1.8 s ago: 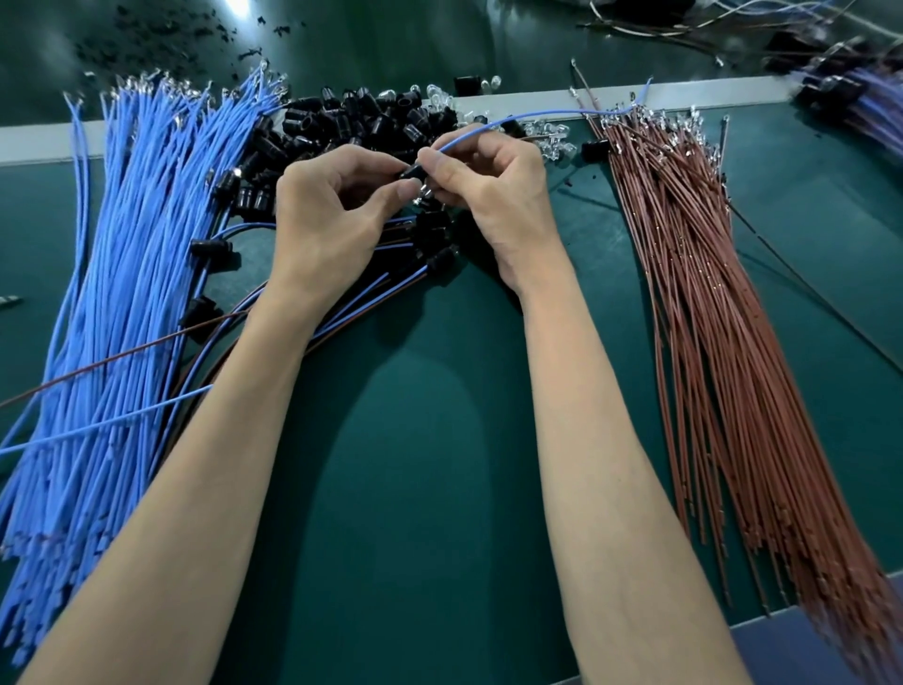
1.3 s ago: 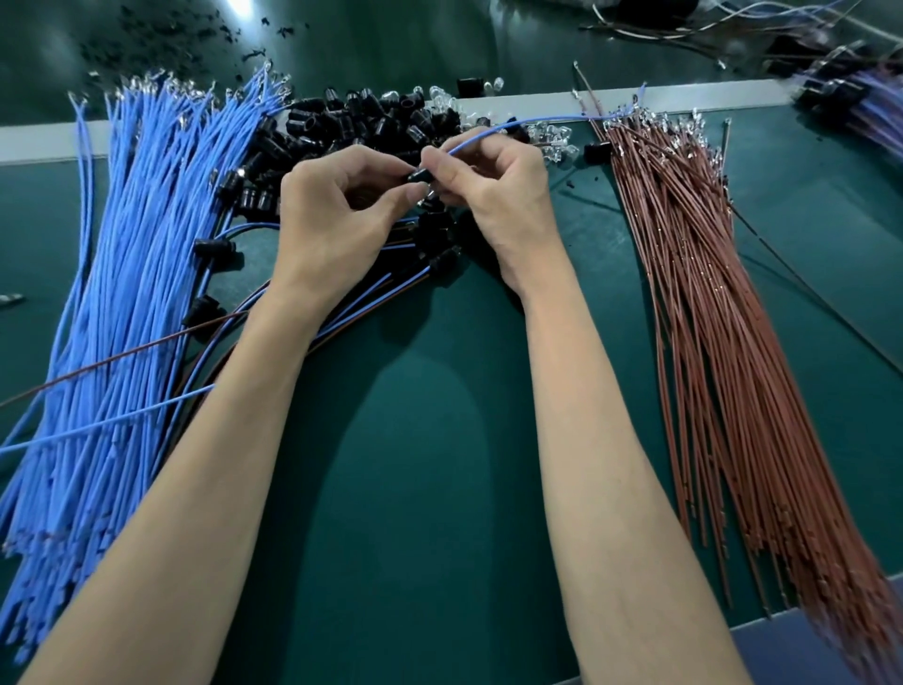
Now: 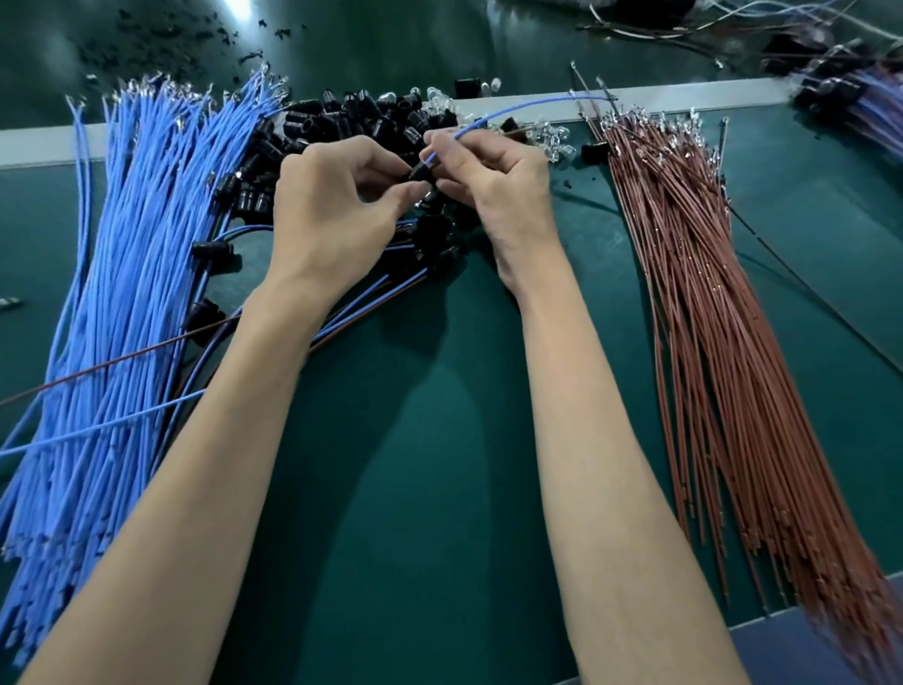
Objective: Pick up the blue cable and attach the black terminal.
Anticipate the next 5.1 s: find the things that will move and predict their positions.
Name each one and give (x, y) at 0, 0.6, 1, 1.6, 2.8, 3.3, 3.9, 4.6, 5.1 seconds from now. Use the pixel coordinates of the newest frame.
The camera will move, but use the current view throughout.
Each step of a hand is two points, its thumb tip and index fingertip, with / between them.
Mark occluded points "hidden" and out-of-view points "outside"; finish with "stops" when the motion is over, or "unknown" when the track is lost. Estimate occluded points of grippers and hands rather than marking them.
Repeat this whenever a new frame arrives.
blue cable: (477, 123) (469, 128) (465, 133) (461, 146) (414, 164) (388, 128) (383, 143) (429, 167) (401, 149)
brown cable: hidden hidden hidden hidden (414, 159) (388, 117) (382, 128) (380, 158) (401, 145)
black terminal sleeve: (419, 172) (421, 171) (424, 169) (413, 172) (359, 168) (335, 141) (328, 147) (404, 168) (362, 153)
left hand: (428, 178)/(411, 167) (428, 175)/(413, 165) (431, 174)/(416, 164) (421, 176)/(407, 165) (364, 177)/(356, 160) (335, 153)/(332, 134) (332, 155)/(330, 142) (411, 171)/(403, 157) (360, 163)/(366, 138)
right hand: (438, 144)/(430, 159) (447, 140)/(436, 158) (438, 147)/(425, 162) (426, 168)/(419, 170) (614, 127)/(596, 127) (547, 110)/(552, 89) (490, 144)/(517, 102) (436, 169)/(494, 93) (503, 118)/(495, 127)

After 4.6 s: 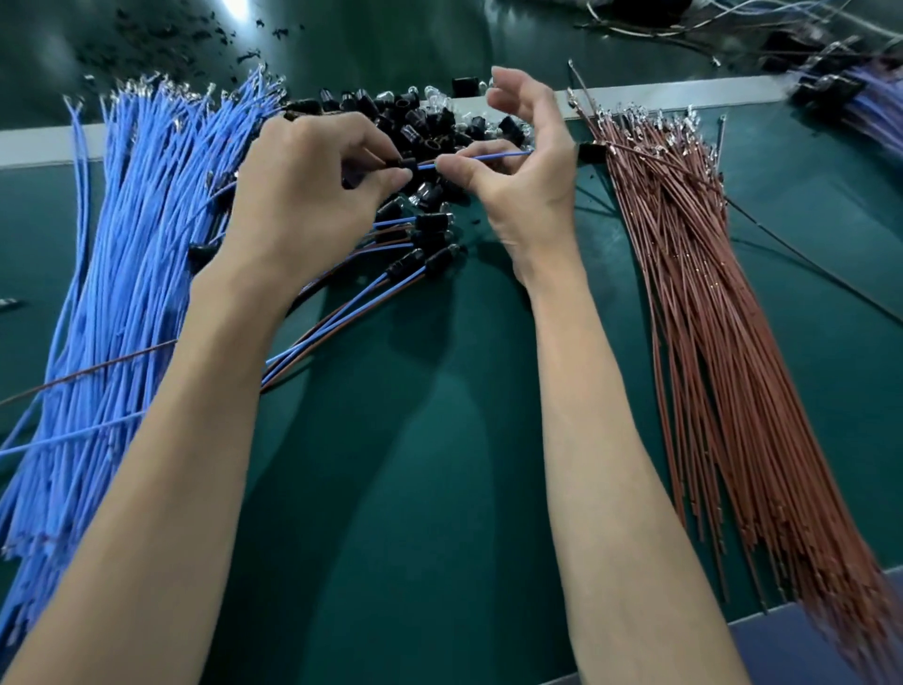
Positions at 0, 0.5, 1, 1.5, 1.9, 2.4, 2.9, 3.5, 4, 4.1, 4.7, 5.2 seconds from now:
blue cable: (427, 165) (399, 148) (370, 140) (253, 188) (240, 187) (241, 187) (239, 189) stops
brown cable: (378, 157) (399, 143) (370, 131) (235, 199) (226, 201) (222, 197) (221, 197) (216, 198) stops
black terminal sleeve: (402, 167) (360, 151) (333, 141) (416, 172) hidden hidden hidden hidden hidden hidden hidden hidden
small clear insert: hidden hidden hidden hidden hidden hidden hidden (472, 129) (413, 168) (413, 169) (420, 177) (424, 180)
left hand: (409, 169)/(401, 156) (358, 162)/(364, 136) (339, 150)/(334, 118) (422, 177)/(420, 159) (427, 173)/(408, 172) (414, 164)/(409, 161) (407, 172)/(403, 175) (413, 176)/(408, 184) (413, 174)/(408, 179) (414, 175)/(409, 178) (410, 174)/(399, 171) (409, 175)/(398, 172)
right hand: (434, 167)/(492, 91) (501, 116)/(493, 125) (482, 145)/(490, 132) (446, 175)/(451, 153) (416, 188)/(417, 174) (500, 174)/(504, 140) (509, 166)/(520, 143) (484, 141)/(471, 120) (419, 178)/(418, 177) (423, 177)/(419, 179) (427, 187)/(427, 187) (426, 178)/(423, 186)

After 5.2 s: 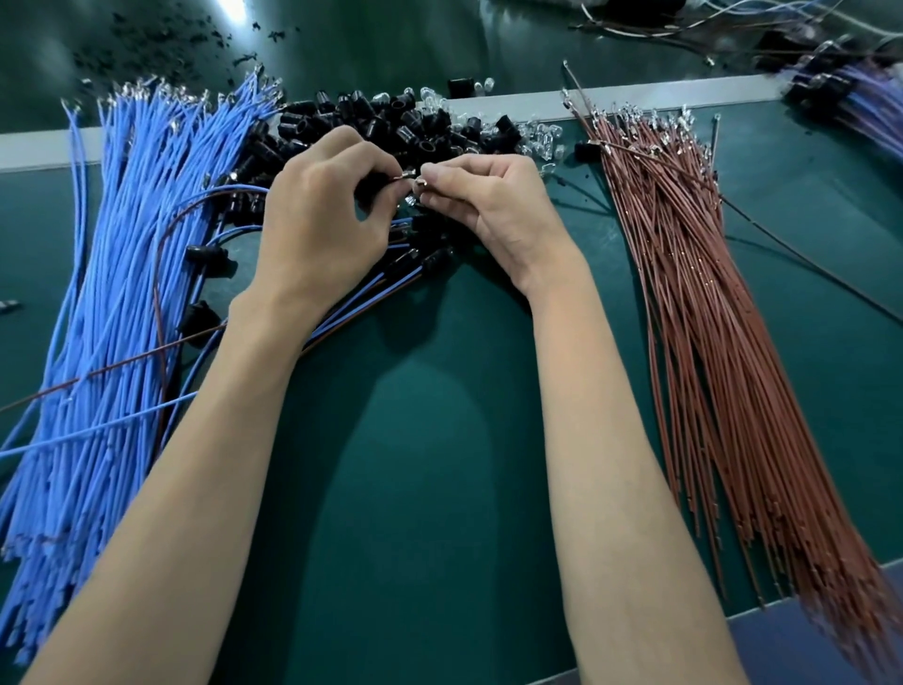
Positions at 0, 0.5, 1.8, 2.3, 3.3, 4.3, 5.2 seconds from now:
small clear insert: (420, 181) (424, 177) (414, 162) (409, 176) (406, 178) stops
left hand: (405, 176)/(394, 173) (410, 172)/(402, 168) (408, 176)/(400, 181) (406, 178)/(402, 192) stops
right hand: (422, 179)/(420, 187) (427, 180)/(424, 190) (423, 175)/(420, 163) (419, 193)/(414, 168) (413, 193)/(413, 166) stops

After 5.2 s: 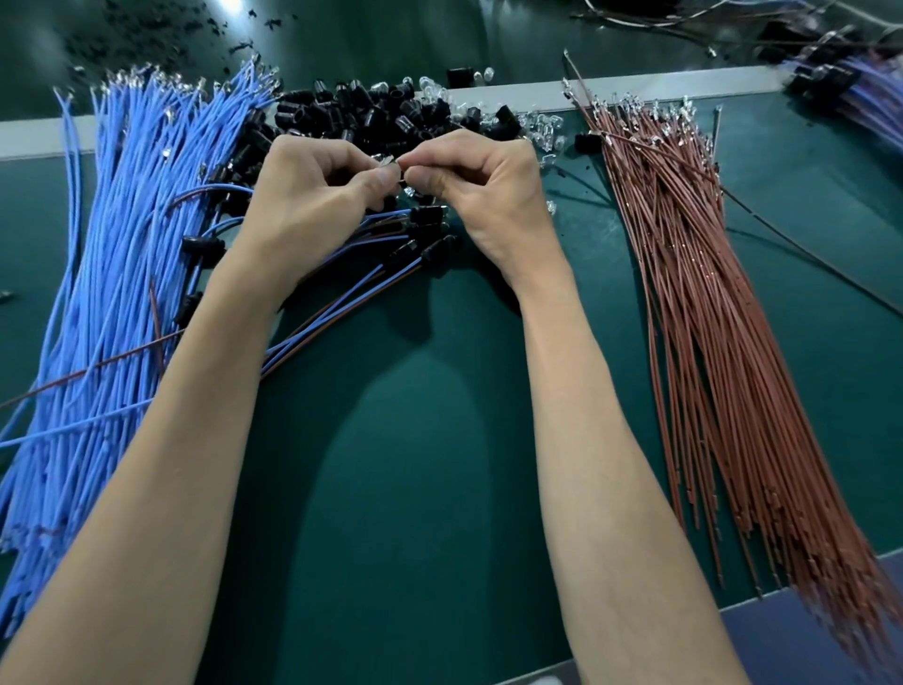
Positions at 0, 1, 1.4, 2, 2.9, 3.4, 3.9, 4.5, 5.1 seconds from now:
blue cable: (219, 186) (223, 187) (221, 187) (217, 188) (224, 186) (219, 186) (206, 184) (199, 186) hidden
small clear insert: (401, 168) (401, 153) (398, 155) (401, 151) (399, 145) (394, 157) (388, 179) (387, 175) (437, 141)
left hand: (399, 166)/(399, 184) (397, 150)/(398, 176) (393, 147)/(395, 170) (393, 131)/(392, 139) (390, 120)/(402, 153) (390, 133)/(397, 158) (394, 166)/(387, 189) (365, 126)/(386, 168) (376, 147)/(376, 160)
right hand: (410, 179)/(406, 152) (412, 169)/(413, 138) (410, 172)/(409, 150) (415, 169)/(418, 152) (410, 170)/(412, 142) (404, 176)/(403, 153) (391, 205)/(397, 175) (402, 189)/(398, 151) (442, 156)/(445, 135)

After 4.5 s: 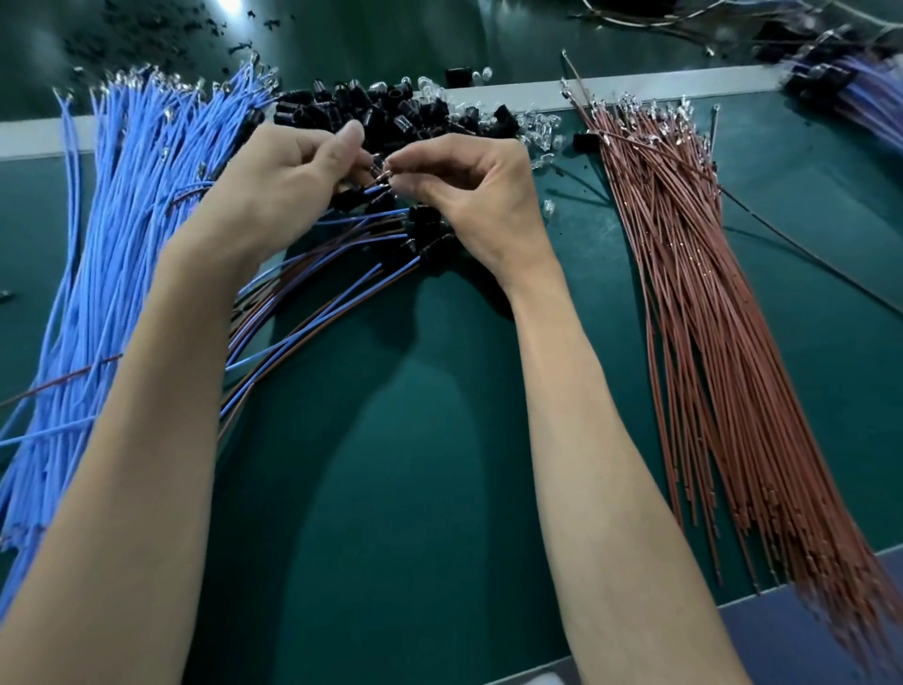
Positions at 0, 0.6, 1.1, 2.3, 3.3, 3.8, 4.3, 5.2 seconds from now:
blue cable: (198, 185) hidden hidden (195, 187) (164, 171) (197, 164) (157, 150) (272, 321)
brown cable: (186, 195) hidden hidden (184, 217) (166, 222) (178, 222) (160, 225) (282, 346)
black terminal sleeve: hidden (393, 145) (408, 118) (415, 172) (413, 219) (411, 213) (403, 213) hidden
small clear insert: (385, 174) (436, 140) (456, 119) (435, 163) hidden hidden hidden hidden
left hand: (364, 125)/(384, 167) (375, 146)/(375, 159) (380, 64)/(389, 121) (395, 172)/(396, 208) (403, 199)/(395, 250) (405, 187)/(396, 247) (383, 198)/(363, 247) (259, 344)/(259, 386)
right hand: (400, 188)/(396, 149) (440, 154)/(443, 134) (455, 143)/(464, 114) (435, 172)/(438, 150) (426, 225)/(414, 186) (396, 227)/(389, 208) (377, 220)/(395, 201) (505, 198)/(510, 201)

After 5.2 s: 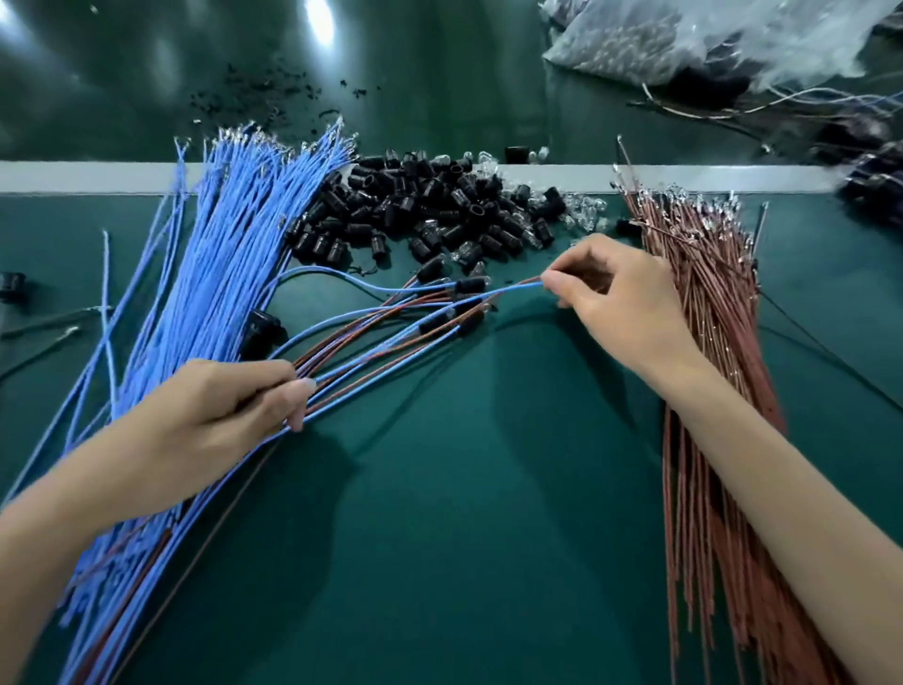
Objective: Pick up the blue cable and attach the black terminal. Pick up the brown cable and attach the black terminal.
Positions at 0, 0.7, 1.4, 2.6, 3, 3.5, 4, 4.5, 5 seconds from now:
blue cable: (322, 379) (265, 366) (275, 382) stops
brown cable: (325, 387) (237, 337) (248, 333) stops
black terminal sleeve: hidden hidden (462, 233) (455, 262) (442, 263) (425, 265) (432, 258) (438, 252) (444, 246)
brown cable: hidden hidden hidden (638, 282) (455, 251) (451, 258) (451, 259) (474, 233) (577, 185)
brown cable: hidden hidden hidden (644, 317) (449, 260) (521, 269) (587, 333) stops
left hand: (307, 393)/(299, 423) (461, 313)/(427, 301) (476, 258)/(458, 221) (479, 249)/(468, 250) (443, 215)/(452, 260) (462, 241)/(465, 273) (453, 228)/(469, 260) (435, 218)/(455, 226) (467, 249)/(467, 238)
right hand: (544, 276)/(548, 279) (473, 291)/(469, 294) (471, 221)/(474, 227) (635, 175)/(636, 152) (481, 138)/(472, 142) (544, 190)/(539, 195) (462, 236)/(493, 276) (474, 222)/(477, 231) (518, 202)/(539, 188)

